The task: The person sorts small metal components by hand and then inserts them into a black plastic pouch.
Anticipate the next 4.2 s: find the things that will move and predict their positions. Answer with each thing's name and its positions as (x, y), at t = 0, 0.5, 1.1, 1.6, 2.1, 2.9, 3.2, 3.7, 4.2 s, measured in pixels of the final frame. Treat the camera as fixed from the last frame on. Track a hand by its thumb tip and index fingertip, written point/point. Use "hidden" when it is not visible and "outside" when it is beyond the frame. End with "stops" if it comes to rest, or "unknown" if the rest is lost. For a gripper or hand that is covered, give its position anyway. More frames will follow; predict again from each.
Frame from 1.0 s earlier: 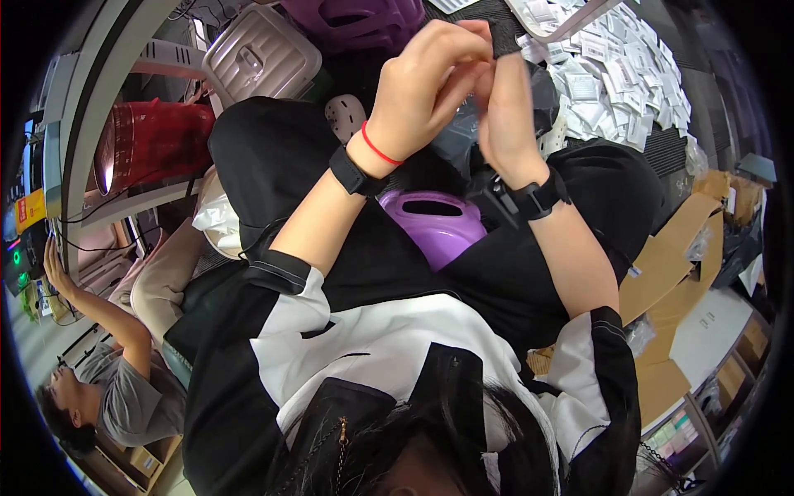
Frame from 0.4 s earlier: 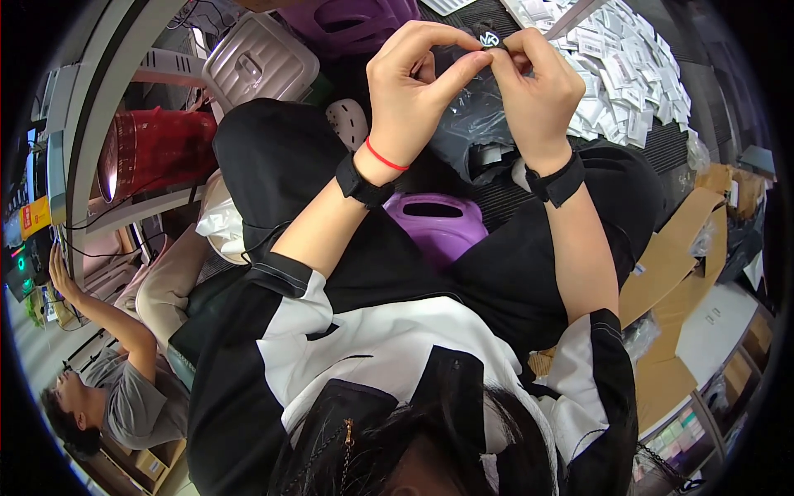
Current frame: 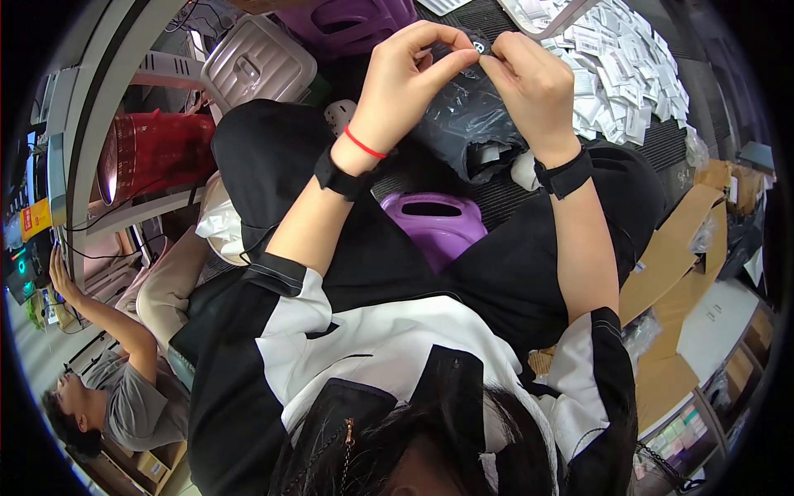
small black fabric sleeve with white logo: (479, 47) (484, 45) (462, 63) (467, 45) (471, 55) (469, 63) (474, 56) (478, 51) (483, 57)
left hand: (466, 60)/(463, 54) (472, 66)/(468, 58) (437, 50)/(441, 51) (436, 42)/(428, 33) (462, 63)/(452, 54) (463, 73)/(455, 67) (465, 74)/(459, 67) (463, 70)/(461, 53) (466, 75)/(466, 62)
right hand: (487, 52)/(502, 56) (487, 54)/(479, 23) (469, 60)/(472, 25) (466, 54)/(457, 33) (470, 60)/(483, 62) (472, 68)/(473, 64) (472, 60)/(466, 49) (475, 47)/(439, 59) (473, 61)/(415, 72)

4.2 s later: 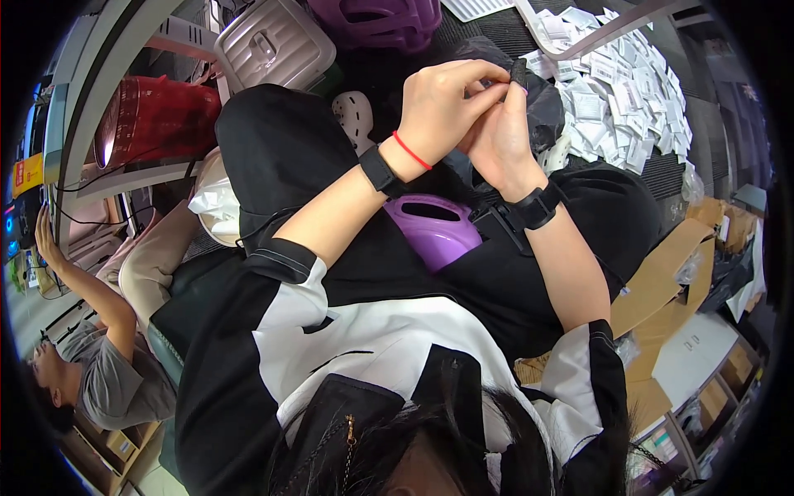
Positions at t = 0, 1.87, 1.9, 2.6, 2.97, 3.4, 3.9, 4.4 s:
small black fabric sleeve with white logo: (519, 73) (497, 80) (497, 81) (498, 73) (503, 62) (501, 58) (500, 69) (483, 81)
left hand: (500, 88)/(502, 76) (488, 82)/(479, 70) (489, 83)/(479, 70) (487, 90)/(482, 79) (485, 75)/(485, 65) (486, 76)/(479, 67) (481, 102)/(479, 98) (471, 86)/(467, 70)
right hand: (508, 76)/(449, 76) (496, 84)/(504, 84) (496, 85)/(503, 85) (490, 82)/(500, 76) (488, 64)/(498, 58) (490, 64)/(484, 51) (493, 77)/(488, 59) (490, 81)/(499, 65)

